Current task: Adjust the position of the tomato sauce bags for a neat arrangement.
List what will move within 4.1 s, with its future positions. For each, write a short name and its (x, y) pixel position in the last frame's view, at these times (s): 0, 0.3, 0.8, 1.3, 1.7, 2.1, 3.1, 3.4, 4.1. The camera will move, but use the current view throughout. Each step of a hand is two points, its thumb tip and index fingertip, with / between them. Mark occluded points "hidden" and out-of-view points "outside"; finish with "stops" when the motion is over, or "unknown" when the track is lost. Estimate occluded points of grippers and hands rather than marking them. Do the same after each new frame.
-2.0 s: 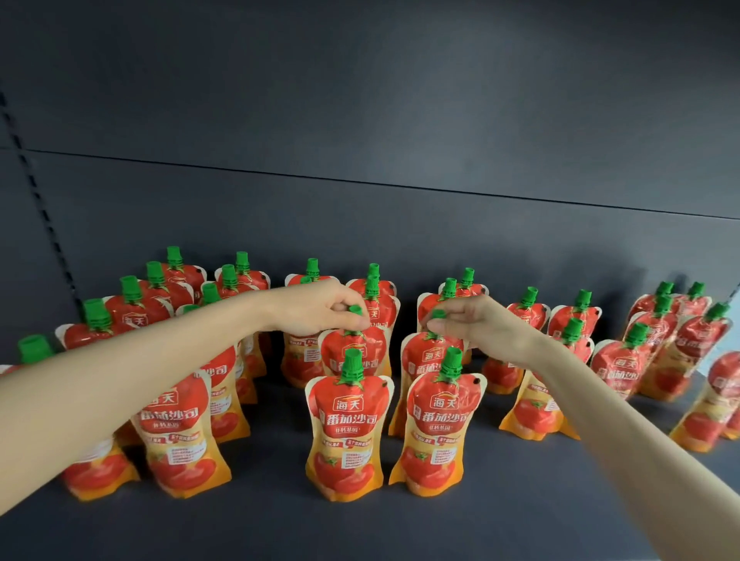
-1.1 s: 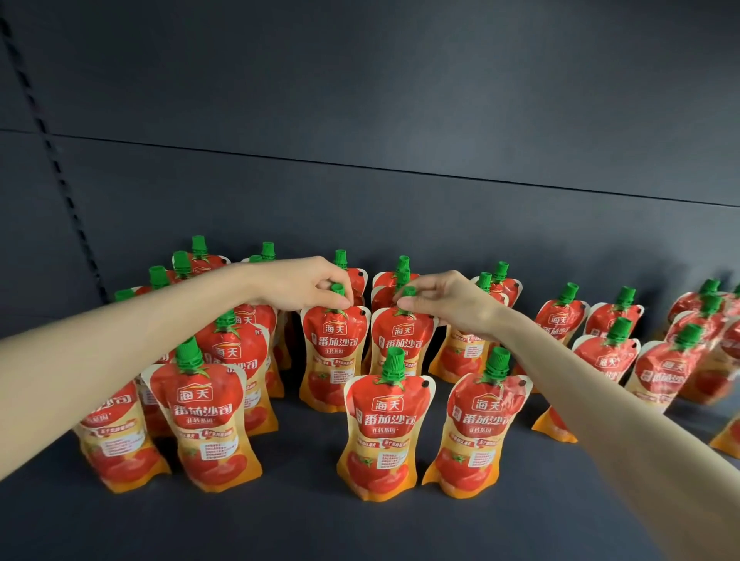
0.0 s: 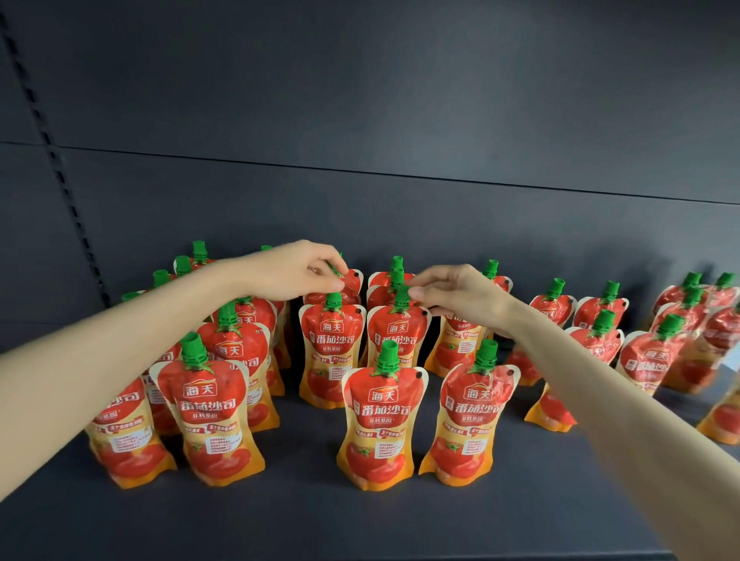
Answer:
red tomato sauce pouch with green cap: (379, 425) (379, 425) (358, 412) (330, 399) (333, 393) (332, 385) (325, 376) stops
red tomato sauce pouch with green cap: (468, 421) (468, 421) (446, 413) (404, 393) (403, 389) (398, 387) (395, 380) stops
left hand: (346, 285)/(352, 277) (385, 308)/(390, 297) (379, 355)/(388, 347) (352, 344)/(346, 322) (342, 386)/(327, 364) (340, 379)/(328, 358) (325, 378)/(313, 356) (324, 379)/(312, 354) (325, 385)/(303, 352)
right hand: (410, 290)/(404, 287) (458, 307)/(444, 313) (443, 358)/(428, 353) (403, 345)/(398, 331) (398, 375)/(399, 357) (394, 370)/(395, 355) (390, 377)/(396, 353) (391, 377)/(398, 352) (393, 378)/(407, 356)

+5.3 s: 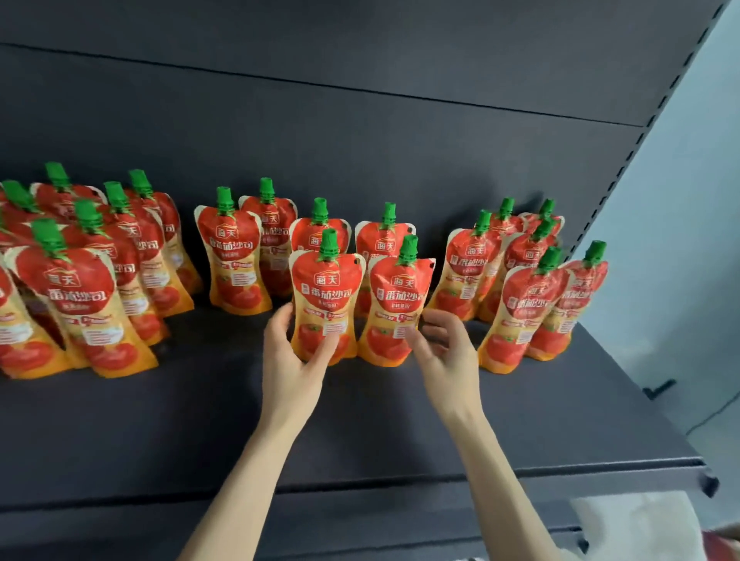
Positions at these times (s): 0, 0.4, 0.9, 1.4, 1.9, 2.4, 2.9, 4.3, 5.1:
red tomato sauce pouch with green cap: (325, 303) (331, 307) (187, 353) outside outside outside outside outside outside
red tomato sauce pouch with green cap: (393, 309) (395, 308) (285, 344) (44, 386) (51, 361) (57, 353) (55, 353) (40, 354) (40, 351)
left hand: (336, 331)/(300, 300) (344, 328)/(327, 316) (195, 379)/(190, 362) outside outside outside outside outside outside
right hand: (408, 325)/(418, 313) (388, 322)/(393, 313) (284, 359)/(286, 356) (34, 402)/(61, 388) (40, 389)/(76, 363) (41, 399)/(88, 362) (43, 397)/(81, 363) (29, 399)/(73, 369) (71, 420)/(108, 395)

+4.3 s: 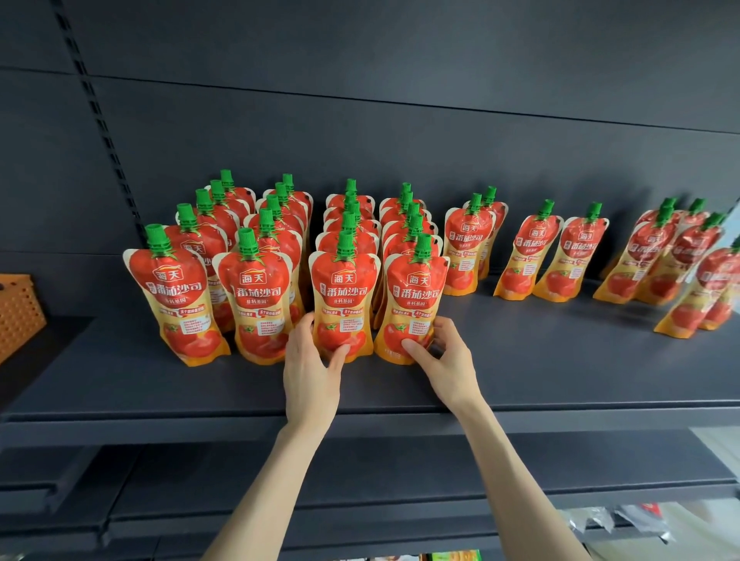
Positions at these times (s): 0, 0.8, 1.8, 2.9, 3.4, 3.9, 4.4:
red tomato sauce pouch with green cap: (465, 249) (465, 249) (465, 249) (466, 238) stops
left hand: (350, 341)/(315, 312) (354, 351)/(338, 329) (496, 196)/(473, 182) (469, 194)/(459, 186) stops
right hand: (404, 337)/(419, 319) (439, 350)/(445, 337) (549, 179)/(543, 174) (511, 194)/(504, 195) stops

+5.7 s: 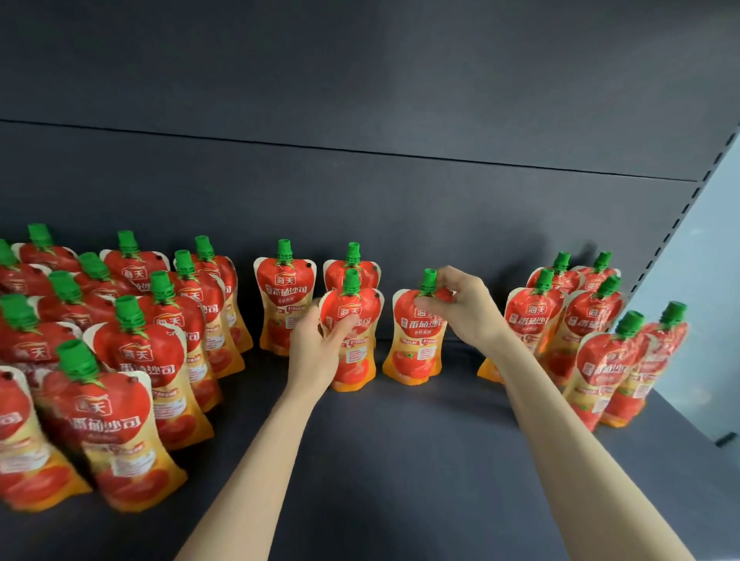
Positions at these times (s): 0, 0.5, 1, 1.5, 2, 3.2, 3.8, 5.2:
red tomato sauce pouch with green cap: (350, 335) (292, 342) (288, 337) (282, 329) (280, 325) (279, 324) (275, 298) (275, 298)
red tomato sauce pouch with green cap: (416, 334) (366, 343) (357, 334) (350, 327) (349, 326) (346, 327) (345, 299) (345, 299)
red tomato sauce pouch with green cap: (600, 376) (600, 376) (600, 376) (600, 376) (600, 376) (600, 376) (600, 376) (569, 383)
left hand: (355, 311)/(345, 297) (301, 354)/(279, 333) (288, 370)/(266, 352) (285, 356)/(258, 336) (287, 355)/(254, 333) (286, 355)/(256, 333) (288, 368)/(269, 346) (600, 405)/(574, 387)
right hand: (416, 300)/(426, 292) (351, 342)/(382, 313) (346, 362)/(364, 344) (343, 357)/(361, 337) (340, 359)/(359, 337) (345, 360)/(362, 339) (375, 370)/(389, 353) (629, 392)/(621, 385)

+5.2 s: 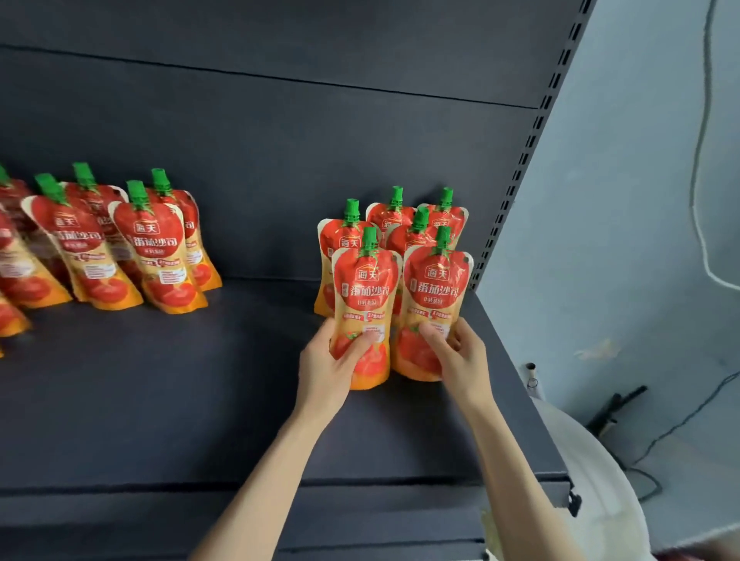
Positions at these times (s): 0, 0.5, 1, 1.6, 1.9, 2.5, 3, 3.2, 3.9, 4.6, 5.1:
red tomato sauce pouch with green cap: (364, 315) (121, 350) (5, 311) (49, 286) (53, 280) (58, 276) (61, 274) (62, 275) (63, 274) (70, 275) (70, 275)
red tomato sauce pouch with green cap: (430, 310) (215, 334) (82, 314) (124, 287) (125, 279) (129, 278) (128, 278) (127, 278) (126, 277) (125, 257) (125, 257)
left hand: (375, 333)/(364, 318) (144, 366)/(135, 347) (25, 328)/(20, 315) (71, 319)/(41, 292) (69, 309)/(42, 280) (71, 306)/(38, 276) (72, 305)/(42, 277) (72, 305)/(42, 278) (71, 305)/(39, 278) (61, 324)/(57, 306) (291, 276)/(286, 261)
right hand: (423, 325)/(423, 319) (226, 347)/(232, 337) (96, 326)/(118, 315) (123, 319)/(151, 293) (127, 312)/(159, 292) (130, 311)/(166, 291) (129, 309)/(166, 289) (129, 309)/(166, 289) (127, 310)/(167, 290) (171, 318)/(193, 306) (373, 287)/(374, 280)

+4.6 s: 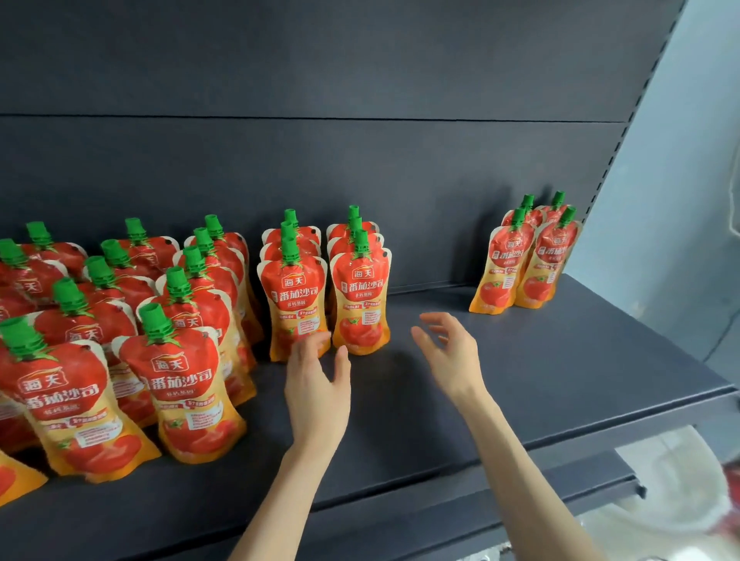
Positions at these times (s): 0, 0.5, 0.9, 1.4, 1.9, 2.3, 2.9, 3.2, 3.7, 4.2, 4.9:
red tomato sauce pouch with green cap: (503, 267) (503, 267) (503, 267) (508, 268) (537, 344) (455, 387) (306, 374) (308, 346) (309, 343) (306, 329) (306, 328)
red tomato sauce pouch with green cap: (547, 263) (547, 263) (547, 263) (553, 262) (594, 321) (530, 358) (381, 361) (374, 334) (378, 331) (372, 322) (373, 320)
left hand: (343, 346)/(329, 333) (508, 274)/(498, 263) (535, 229)/(496, 211) (527, 239)/(521, 240) (570, 301)/(549, 305) (474, 337)/(450, 321) (303, 337)/(295, 319) (305, 311)/(293, 295) (324, 366)/(294, 354) (315, 359)/(284, 339) (315, 358)/(276, 337)
right hand: (415, 327)/(420, 315) (573, 272)/(570, 267) (578, 231)/(583, 216) (556, 235)/(554, 233) (598, 279)/(594, 279) (535, 315)/(520, 313) (372, 320)/(379, 311) (365, 295)/(372, 290) (367, 360)/(388, 332) stops

